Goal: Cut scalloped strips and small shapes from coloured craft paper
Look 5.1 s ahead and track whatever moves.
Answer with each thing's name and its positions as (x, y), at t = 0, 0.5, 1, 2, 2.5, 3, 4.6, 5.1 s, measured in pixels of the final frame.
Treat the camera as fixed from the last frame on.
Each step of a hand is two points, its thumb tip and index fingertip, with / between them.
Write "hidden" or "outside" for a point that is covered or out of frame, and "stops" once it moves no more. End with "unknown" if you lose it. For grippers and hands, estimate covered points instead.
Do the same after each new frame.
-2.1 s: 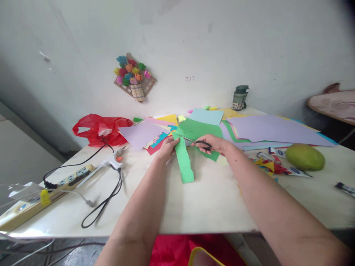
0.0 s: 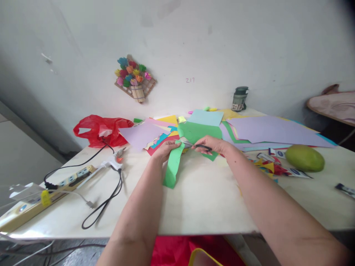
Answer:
black-handled scissors: (196, 146) (196, 144) (198, 136) (201, 145) (201, 145) (201, 141) stops
large green paper sheet: (200, 133) (200, 133) (200, 133) (200, 133) (200, 133) (197, 139) (189, 134) (190, 134)
green paper strip with one straight edge: (173, 166) (171, 165) (171, 165) (172, 164) (172, 155) (173, 158) (179, 167) (179, 167)
right hand: (194, 152)/(192, 151) (192, 150)/(192, 150) (194, 139)/(196, 142) (191, 142)/(196, 145) (192, 142)/(196, 145) (193, 139)/(196, 141) (197, 139)/(201, 141) (196, 140)/(199, 141)

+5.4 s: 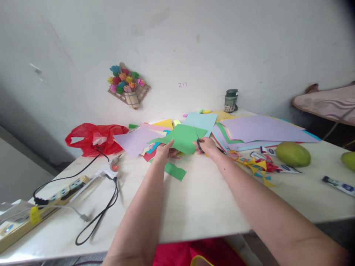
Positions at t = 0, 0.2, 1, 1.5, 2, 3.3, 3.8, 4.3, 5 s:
black-handled scissors: (199, 143) (199, 143) (190, 146) (188, 143) (181, 151) (181, 150) (182, 148) (183, 149) (183, 152)
large green paper sheet: (183, 137) (182, 138) (165, 133) (162, 137) stops
left hand: (175, 140)/(173, 144) (176, 146)/(173, 147) (164, 140)/(160, 139) (163, 139)/(162, 139) (164, 138)/(164, 138) (169, 140)/(175, 141) unknown
right hand: (191, 143)/(194, 144) (191, 142)/(194, 143) (181, 145)/(187, 149) (182, 142)/(185, 149) (174, 144)/(177, 153) (173, 143)/(178, 152) (173, 143)/(179, 151) (174, 145)/(179, 152) (174, 146)/(179, 153)

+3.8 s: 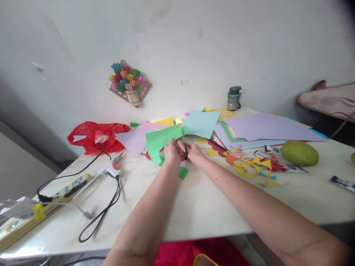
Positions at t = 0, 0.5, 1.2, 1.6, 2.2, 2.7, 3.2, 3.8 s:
large green paper sheet: (163, 138) (164, 138) (163, 137) (165, 137) (164, 137) (165, 136) (168, 135) (175, 135)

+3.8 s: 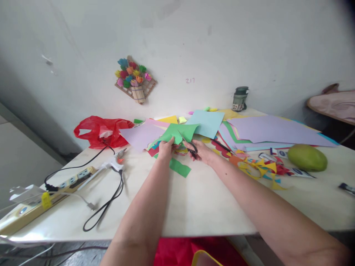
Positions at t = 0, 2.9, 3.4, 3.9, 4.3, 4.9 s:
large green paper sheet: (179, 133) hidden (192, 136) (193, 136) (194, 136) (191, 136)
right hand: (181, 142)/(187, 147) (180, 151)/(182, 144) (184, 149)/(189, 153) (185, 149)/(192, 153) stops

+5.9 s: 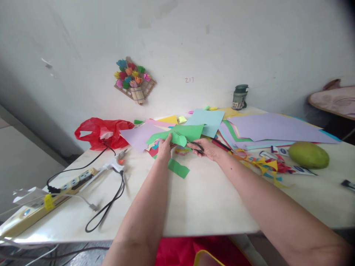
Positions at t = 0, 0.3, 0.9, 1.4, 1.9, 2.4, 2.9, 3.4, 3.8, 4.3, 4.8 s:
large green paper sheet: (182, 133) (182, 133) (185, 133) (189, 133) (193, 133) (198, 134) (201, 135) (203, 137) (205, 138) (204, 137) (199, 134)
scalloped green paper strip with rounded end: (179, 140) (179, 140) (179, 141) (180, 143) (182, 145) (180, 146) (178, 147) (176, 149) (177, 150) (178, 149) (182, 145)

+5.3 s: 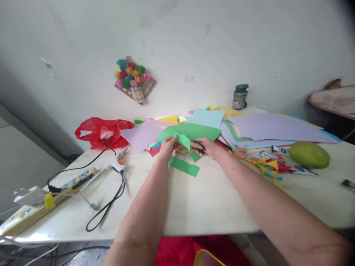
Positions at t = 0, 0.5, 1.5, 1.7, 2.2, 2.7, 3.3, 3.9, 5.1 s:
left hand: (179, 134)/(175, 140) (180, 134)/(179, 140) (172, 134)/(171, 135) (174, 134)/(174, 136) (175, 134)/(174, 135) (173, 133)/(174, 135) stops
right hand: (188, 146)/(193, 148) (186, 145)/(191, 146) (187, 147)/(192, 149) (187, 146)/(192, 148) (187, 145)/(192, 148) (187, 145)/(193, 148) (188, 146)/(191, 150) (188, 148)/(190, 150) (193, 152)/(192, 150)

